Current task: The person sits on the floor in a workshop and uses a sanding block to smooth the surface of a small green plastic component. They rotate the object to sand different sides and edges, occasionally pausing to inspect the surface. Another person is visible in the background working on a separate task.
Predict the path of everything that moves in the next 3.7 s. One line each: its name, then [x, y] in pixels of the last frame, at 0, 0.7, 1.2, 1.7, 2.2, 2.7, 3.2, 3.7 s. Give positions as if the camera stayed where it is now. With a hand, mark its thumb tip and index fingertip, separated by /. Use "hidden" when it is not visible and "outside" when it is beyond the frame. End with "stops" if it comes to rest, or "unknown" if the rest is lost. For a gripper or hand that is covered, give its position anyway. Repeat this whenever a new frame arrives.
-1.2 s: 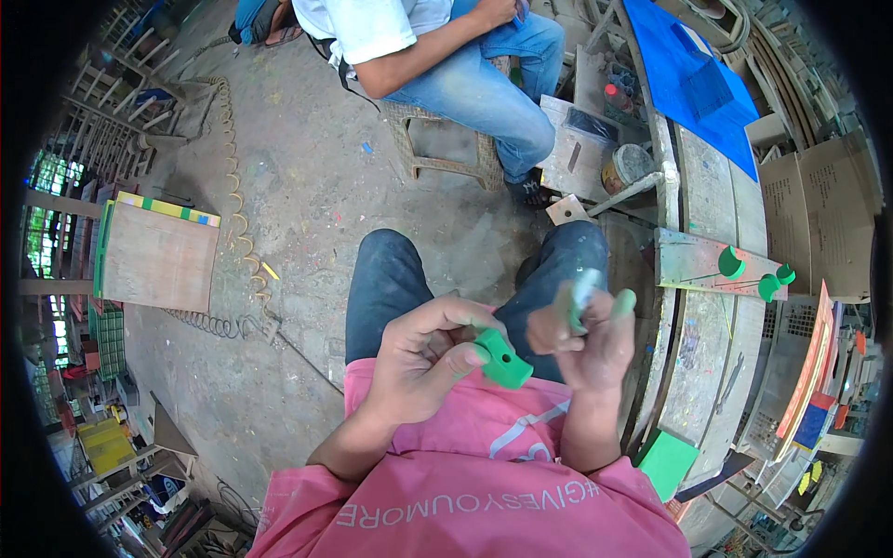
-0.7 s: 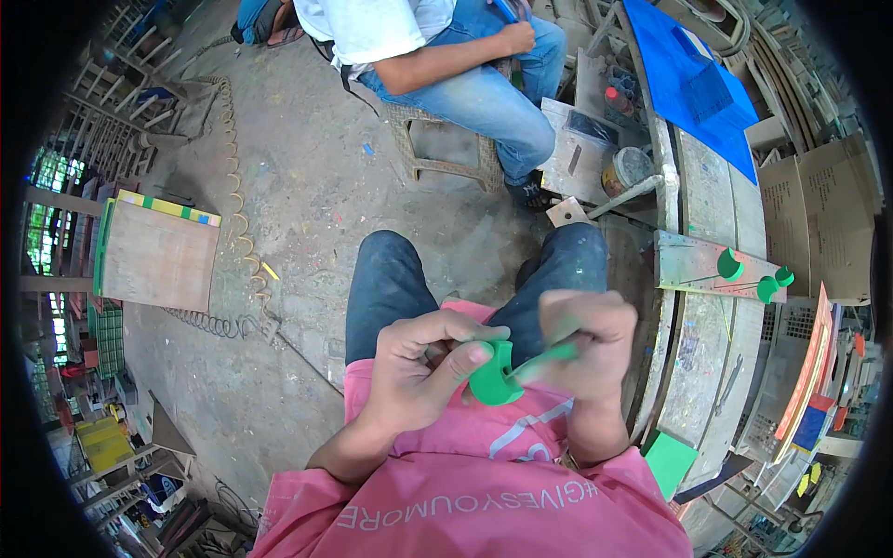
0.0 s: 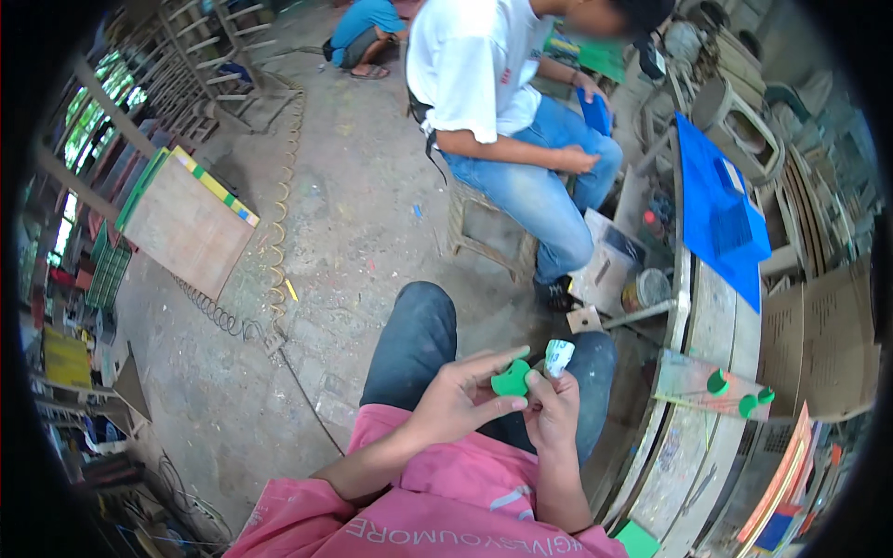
small green plastic component: [511, 378] [460, 351] [430, 350] [465, 350] [470, 346] [478, 334] stops
folded white printed sandpaper: [557, 357] [530, 325] [502, 322] [496, 330] stops
left hand: [516, 400]/[525, 353] [454, 374]/[458, 328] [417, 375]/[429, 335] [452, 369]/[457, 349] [451, 362]/[462, 352] [467, 387]/[480, 346] [443, 370]/[478, 342] [444, 369]/[478, 346]
right hand: [533, 374]/[536, 379] [510, 347]/[566, 323] [488, 339]/[520, 318] [469, 365]/[502, 313] [477, 355]/[509, 320] [479, 350]/[515, 315] stops

